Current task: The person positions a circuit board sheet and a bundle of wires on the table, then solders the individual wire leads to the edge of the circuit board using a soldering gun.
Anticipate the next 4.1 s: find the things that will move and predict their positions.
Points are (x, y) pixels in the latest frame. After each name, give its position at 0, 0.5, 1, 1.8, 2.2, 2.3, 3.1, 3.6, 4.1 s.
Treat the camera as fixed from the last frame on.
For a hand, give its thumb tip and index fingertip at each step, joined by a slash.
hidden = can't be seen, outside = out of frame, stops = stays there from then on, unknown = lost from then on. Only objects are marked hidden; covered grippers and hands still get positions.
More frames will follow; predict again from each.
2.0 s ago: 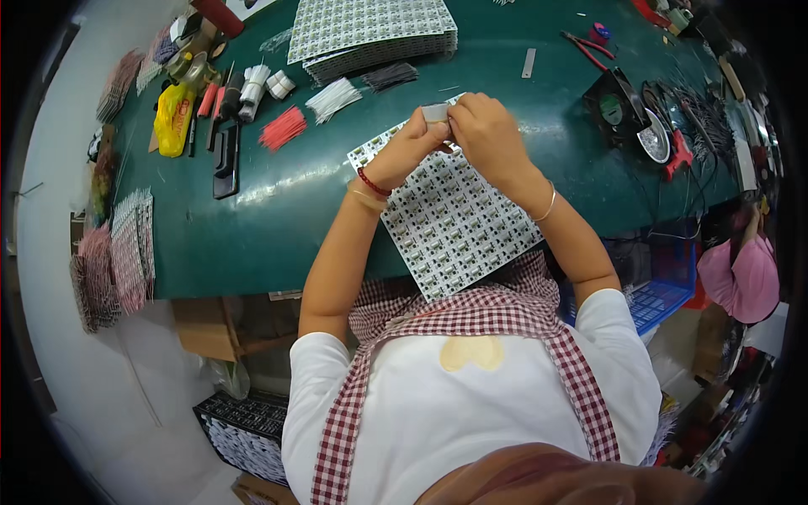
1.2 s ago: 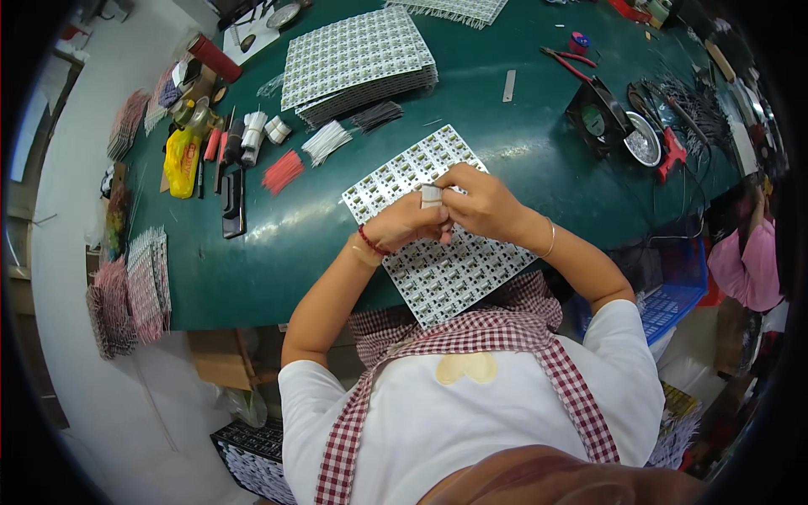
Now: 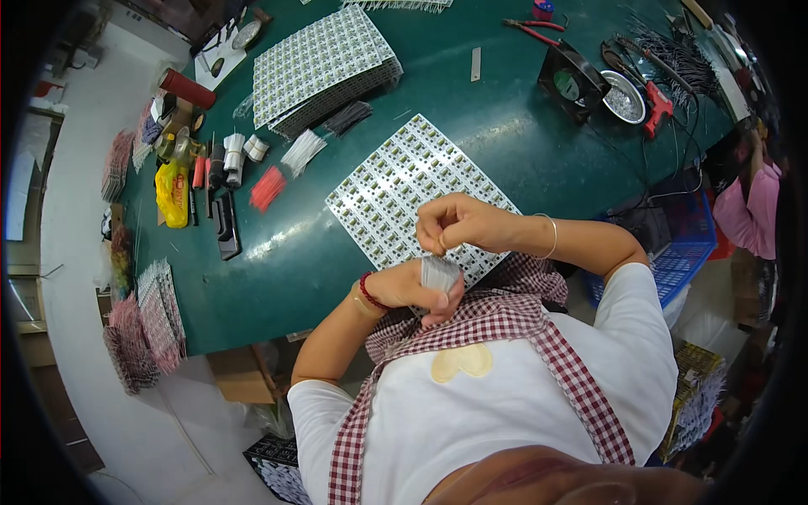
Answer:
white circuit board sheet: (420, 202) (420, 202) (420, 202) (420, 202) (420, 202) (420, 202) (420, 202) (420, 202) (422, 223)
bundle of short white wires: (439, 274) (433, 220) (396, 96) hidden hidden hidden (406, 109) stops
rubber band: (442, 244) (455, 105) (496, 59) (494, 51) stops
left hand: (449, 299)/(443, 299) (449, 240)/(439, 247) (396, 110)/(387, 110) (397, 108)/(394, 93) (401, 118)/(395, 100) (402, 122)/(391, 98) (407, 118)/(393, 91) (403, 112)/(394, 86) (407, 113)/(398, 85)
right hand: (442, 246)/(449, 243) (460, 104)/(465, 108) (496, 65)/(507, 59) (408, 108)/(395, 82) (413, 111)/(401, 92) (414, 110)/(401, 93) (419, 108)/(402, 89) (423, 109)/(407, 78) (454, 208)/(448, 177)

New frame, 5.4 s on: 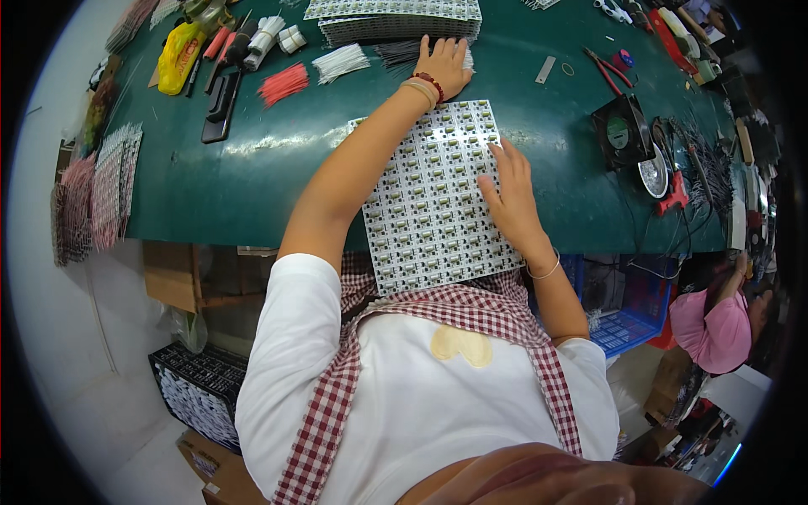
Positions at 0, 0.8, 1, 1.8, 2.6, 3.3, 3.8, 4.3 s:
white circuit board sheet: (434, 193) (439, 191) (438, 188) (439, 185) (448, 182) stops
left hand: (467, 70)/(463, 39) (461, 98)/(456, 56) (443, 195)/(447, 144) (438, 255)/(446, 215) (415, 228)/(425, 213) unknown
right hand: (481, 178)/(493, 147) (563, 75)/(572, 76) (570, 94)/(572, 94) (534, 291)/(529, 291) (506, 278)/(502, 281) (541, 218)/(546, 217) (530, 242)/(523, 239) (548, 174)/(537, 172)

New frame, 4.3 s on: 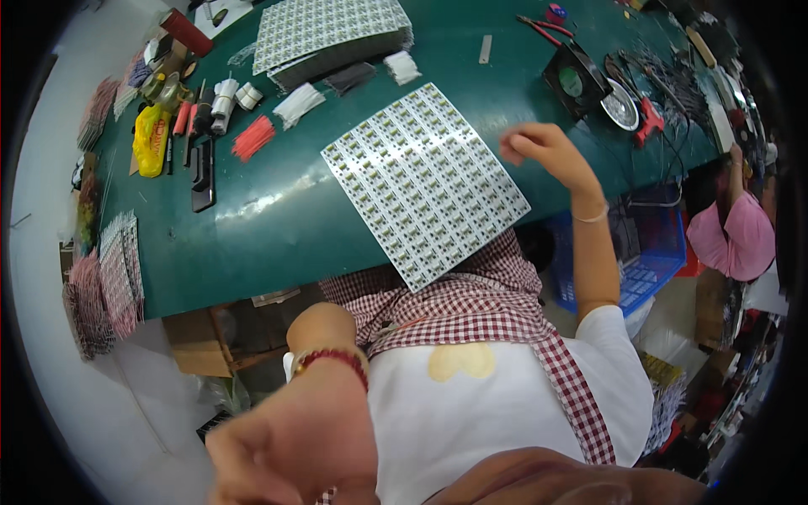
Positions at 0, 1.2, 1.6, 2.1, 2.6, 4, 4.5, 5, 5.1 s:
left hand: (408, 471)/outside (427, 57)/(424, 57) (415, 78)/(401, 52) (413, 74)/(400, 51) (413, 75)/(401, 54) (327, 74)/(312, 46) (326, 72)/(320, 33) (319, 68)/(317, 30) (319, 68)/(316, 29)
right hand: (515, 141)/(505, 144) (454, 152)/(448, 140) (441, 98)/(438, 87) (428, 58)/(423, 49) (423, 45)/(423, 42) (419, 39)/(434, 27) (420, 39)/(431, 29) stops

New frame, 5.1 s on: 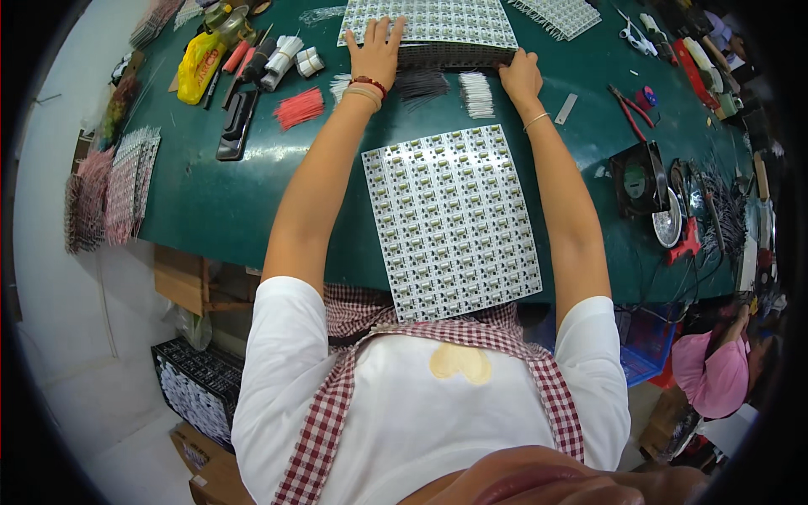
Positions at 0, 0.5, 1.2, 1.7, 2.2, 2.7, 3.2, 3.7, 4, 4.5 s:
bundle of longer white wires: (341, 87) (341, 87) (341, 87) (341, 87) (341, 87) (358, 90) (357, 88) (359, 90) (363, 90) (368, 89)
left hand: (392, 57)/(403, 17) (333, 19)/(355, 28) (348, 21)/(371, 28) (347, 16)/(366, 24) (348, 29)/(354, 39) (371, 101)/(367, 74) stops
right hand: (501, 65)/(516, 58) (502, 71)/(515, 59) (512, 60)/(516, 60) (506, 54)/(509, 53) (420, 76)/(430, 64) (410, 97)/(420, 67) (407, 97)/(418, 68) unknown

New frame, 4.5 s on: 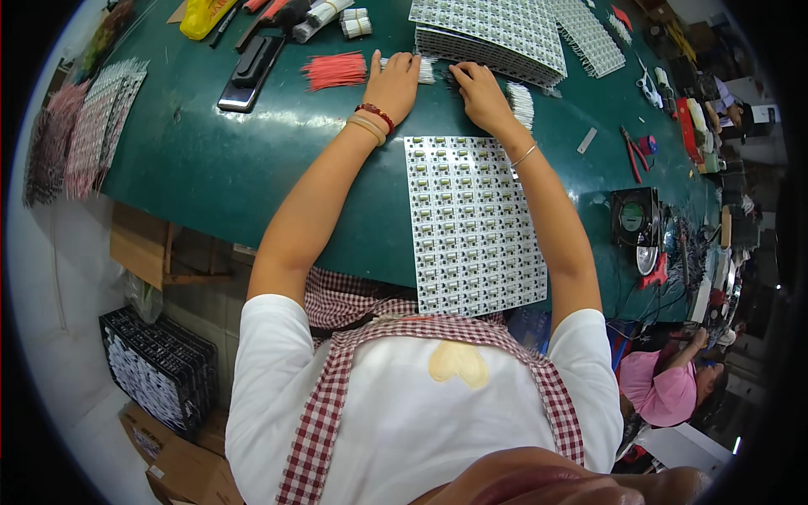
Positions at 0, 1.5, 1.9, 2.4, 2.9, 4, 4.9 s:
bundle of black wires: (457, 78) (482, 87) (484, 87) (485, 86) hidden hidden (475, 70)
left hand: (404, 77)/(417, 56) (463, 90)/(472, 60) (468, 93)/(477, 73) stops
right hand: (463, 87)/(453, 68) (501, 94)/(501, 64) (504, 74)/(498, 65) (513, 65)/(488, 58) (479, 79)/(473, 60) (485, 76)/(482, 59) (491, 63)/(480, 59)

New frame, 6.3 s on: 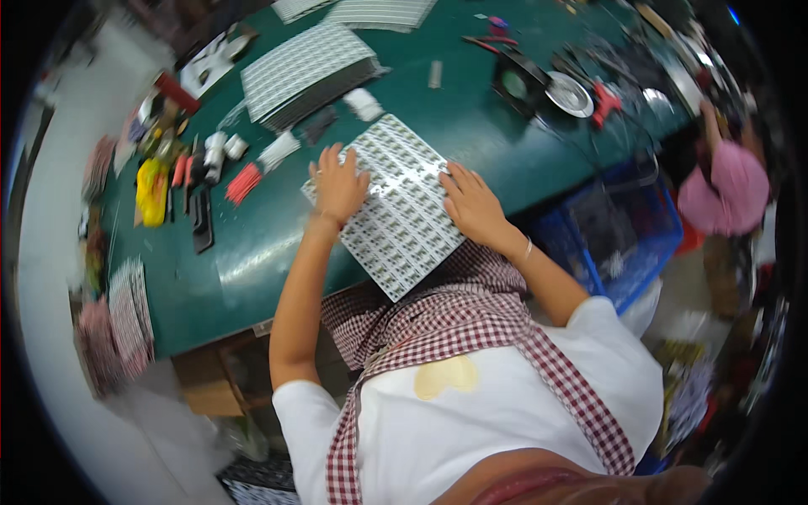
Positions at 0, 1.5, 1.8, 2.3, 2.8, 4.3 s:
red soldering gun: (605, 104) (616, 92) (613, 79) (592, 69) (593, 74) (621, 85)
left hand: (366, 176)/(352, 149) (384, 233)/(381, 212) (381, 235)/(380, 216) (379, 243)/(379, 227) unknown
right hand: (449, 200)/(446, 175) (611, 96)/(604, 92) (602, 83)/(600, 84) (583, 75)/(586, 88) (583, 80)/(586, 93) (609, 88)/(607, 97)

